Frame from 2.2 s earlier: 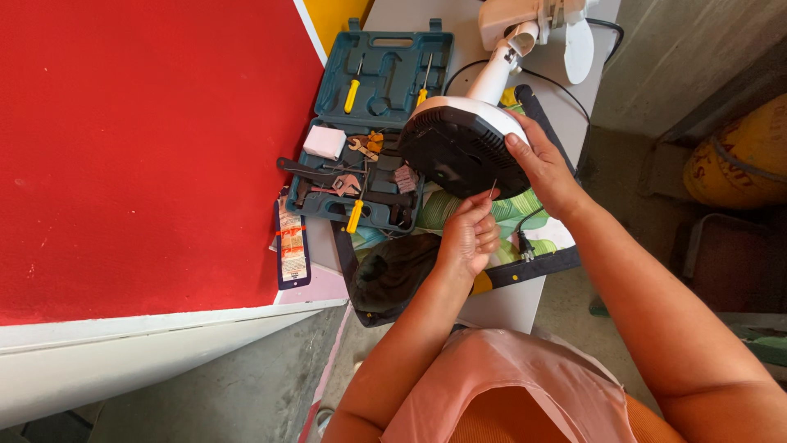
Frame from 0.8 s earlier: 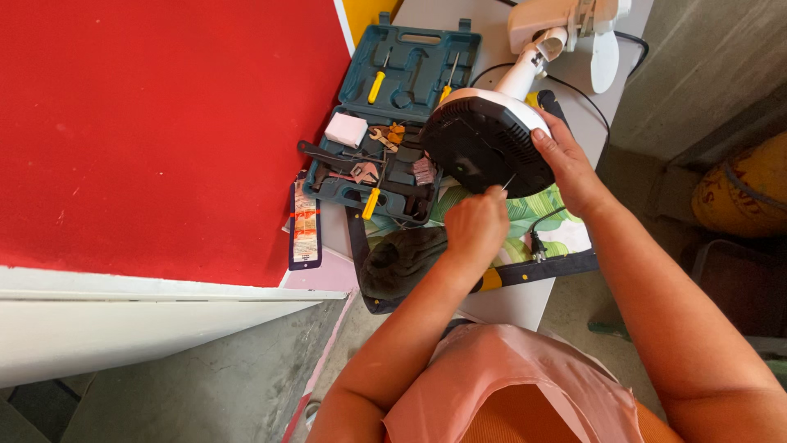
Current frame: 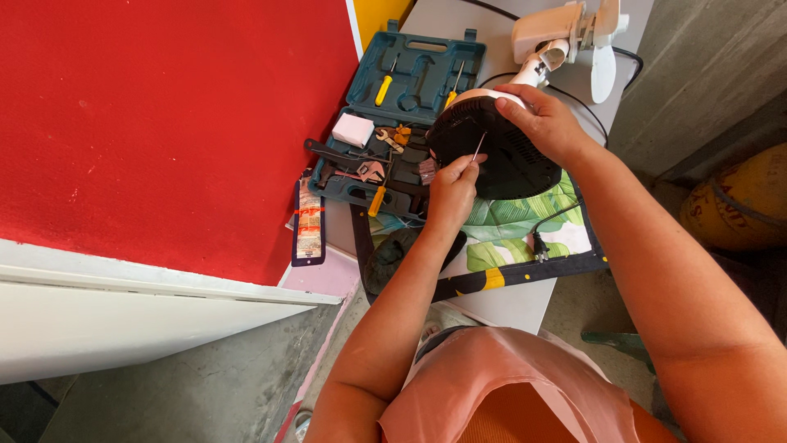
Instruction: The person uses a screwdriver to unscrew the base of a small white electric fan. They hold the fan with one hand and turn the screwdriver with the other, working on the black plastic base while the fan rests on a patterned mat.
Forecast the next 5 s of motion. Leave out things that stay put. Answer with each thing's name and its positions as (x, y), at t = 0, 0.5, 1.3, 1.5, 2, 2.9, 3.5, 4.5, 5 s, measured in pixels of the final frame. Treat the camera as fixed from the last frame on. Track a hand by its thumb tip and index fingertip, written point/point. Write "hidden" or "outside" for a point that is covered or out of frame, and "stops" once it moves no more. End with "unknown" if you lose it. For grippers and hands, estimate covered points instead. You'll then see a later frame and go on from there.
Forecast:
yellow-handled screwdriver: (473, 159) (474, 155) (474, 167) (476, 151) (471, 159) (476, 145) (474, 154) (462, 172) (464, 166)
left hand: (476, 163)/(485, 155) (474, 161)/(489, 158) (471, 151)/(489, 144) (475, 150)/(477, 150) (465, 148)/(469, 142) (474, 152)/(470, 144) (472, 149)/(484, 161) (460, 183)/(470, 173) (466, 171)/(473, 160)
right hand: (501, 104)/(496, 93) (502, 105)/(497, 92) (504, 104)/(500, 88) (504, 104)/(500, 86) (507, 101)/(504, 86) (501, 104)/(499, 86) (498, 106)/(497, 89) (515, 148)/(514, 145) (513, 140)/(520, 133)

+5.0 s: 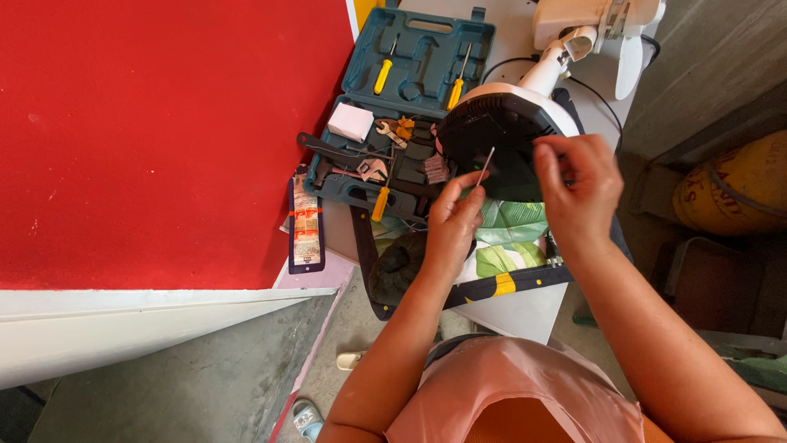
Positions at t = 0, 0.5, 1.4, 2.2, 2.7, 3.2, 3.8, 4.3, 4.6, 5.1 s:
small white electric fan with black base: (524, 103) (519, 105) (595, 115) (672, 139) (658, 128) (673, 135) (669, 146) (664, 145) (647, 139) (625, 135)
yellow-handled screwdriver: (480, 180) (477, 157) (446, 151) (501, 163) (659, 169) (765, 89) (762, 74) (738, 94) (661, 89) (627, 96)
left hand: (483, 186)/(489, 173) (477, 171)/(480, 158) (482, 145)/(473, 126) (530, 172)/(512, 147) (660, 189)/(650, 174) (764, 97)/outside (772, 80)/(785, 49) (737, 102)/(777, 67) (682, 90)/(660, 94) (652, 107)/(589, 138)
right hand: (536, 155)/(543, 147) (507, 170)/(553, 98) (678, 99)/(684, 60) (686, 198)/(691, 172) (681, 178)/(684, 161) (684, 185)/(692, 165) (673, 199)/(687, 176) (667, 201)/(683, 177) (649, 201)/(665, 174) (625, 201)/(637, 175)

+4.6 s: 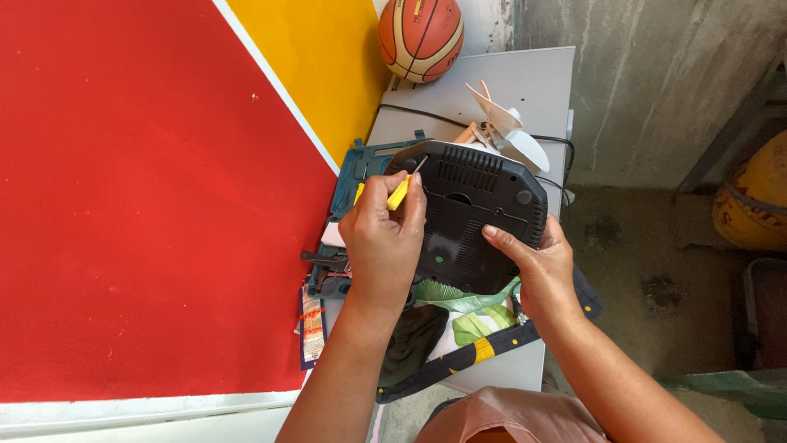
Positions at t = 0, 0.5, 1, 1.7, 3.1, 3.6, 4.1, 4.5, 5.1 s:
small white electric fan with black base: (470, 194) (458, 195) (453, 197) (450, 197) (469, 196) (469, 198) (468, 195) (469, 192) (468, 188)
yellow-handled screwdriver: (407, 182) (396, 189) (391, 190) (385, 196) (406, 179) (416, 182) (414, 172) (411, 173) (400, 176)
left hand: (419, 179)/(409, 184) (410, 191)/(388, 215) (400, 197)/(390, 211) (398, 195)/(383, 214) (419, 182)/(406, 169) (427, 182)/(418, 167) (416, 181)/(403, 191) (401, 196)/(401, 194) (408, 174)/(405, 195)
right hand: (491, 234)/(506, 210) (479, 237)/(489, 216) (476, 240)/(487, 218) (476, 240)/(487, 219) (495, 231)/(504, 215) (495, 234)/(503, 218) (488, 237)/(497, 215) (488, 243)/(497, 219) (478, 251)/(489, 219)

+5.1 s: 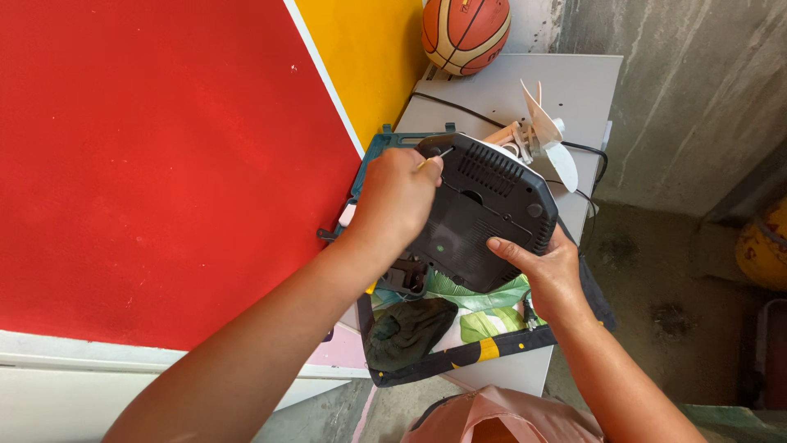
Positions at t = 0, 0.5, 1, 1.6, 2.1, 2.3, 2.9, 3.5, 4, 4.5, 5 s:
small white electric fan with black base: (492, 182) (482, 182) (479, 177) (480, 176) (480, 171) (481, 170) (481, 171) (493, 171) stops
yellow-handled screwdriver: (430, 160) (428, 167) (423, 168) (413, 172) (418, 171) (413, 183) (419, 183) (429, 178) (433, 172) (432, 172) (410, 183)
left hand: (439, 159)/(433, 179) (412, 188)/(415, 181) (421, 168)/(419, 186) (389, 194)/(391, 180) (412, 166)/(413, 198) (419, 196)/(402, 184) (412, 178)/(417, 198) (433, 189)/(419, 190) (430, 175)/(417, 190) (424, 192)/(422, 185) (412, 182)/(398, 176)

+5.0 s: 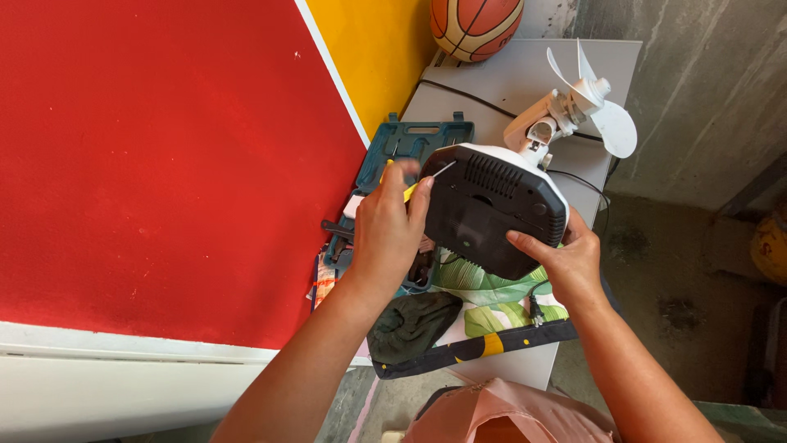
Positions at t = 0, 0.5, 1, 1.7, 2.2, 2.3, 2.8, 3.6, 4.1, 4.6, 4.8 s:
yellow-handled screwdriver: (425, 182) (439, 185) (505, 210) (526, 197) (525, 190) (525, 190) (518, 203) (497, 202) (494, 208) (484, 209) (482, 220)
left hand: (427, 182)/(413, 175) (445, 196)/(432, 193) (511, 217)/(504, 200) (533, 206)/(524, 193) (531, 210)/(521, 200) (529, 216)/(520, 202) (529, 213)/(506, 226) (494, 201)/(481, 221) (485, 233)/(477, 220) (479, 206)/(490, 225) (498, 230)/(478, 216)
right hand: (514, 238)/(532, 209) (516, 239)/(532, 209) (528, 229)/(539, 204) (528, 224)/(537, 204) (523, 226)/(533, 209) (523, 227)/(533, 209) (521, 229)/(531, 209) (503, 239)/(520, 204) (499, 240)/(520, 207) stops

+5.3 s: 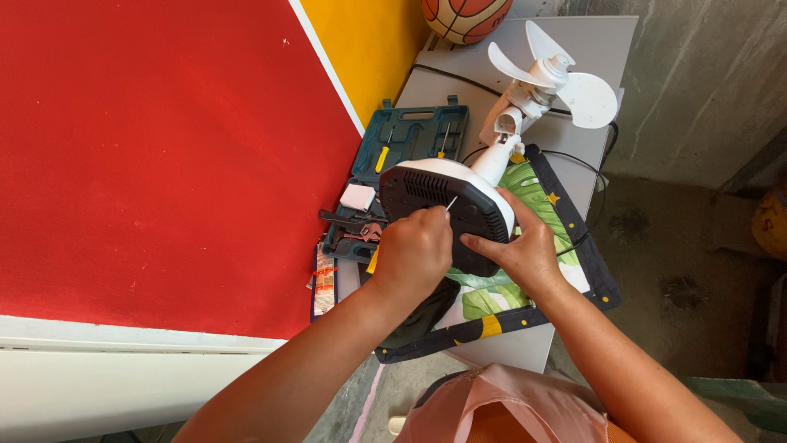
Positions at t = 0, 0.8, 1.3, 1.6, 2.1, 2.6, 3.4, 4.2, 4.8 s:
small white electric fan with black base: (473, 174) (474, 178) (469, 179) (471, 182) (465, 182) stops
yellow-handled screwdriver: (446, 209) (440, 213) (431, 225) (428, 236) (428, 222) (427, 240) (423, 220) (418, 237) (423, 211)
left hand: (450, 219)/(444, 219) (435, 229)/(435, 231) (426, 220)/(427, 226) (440, 235)/(433, 221) (423, 225)/(429, 226) (438, 243)/(431, 239) (425, 219)/(426, 234) (419, 227)/(438, 228) (430, 222)/(418, 213)
right hand: (464, 242)/(493, 193) (461, 242)/(485, 194) (457, 246)/(483, 194) (457, 245)/(480, 196) (456, 249)/(481, 197) (457, 248)/(479, 199) (454, 247)/(473, 196) stops

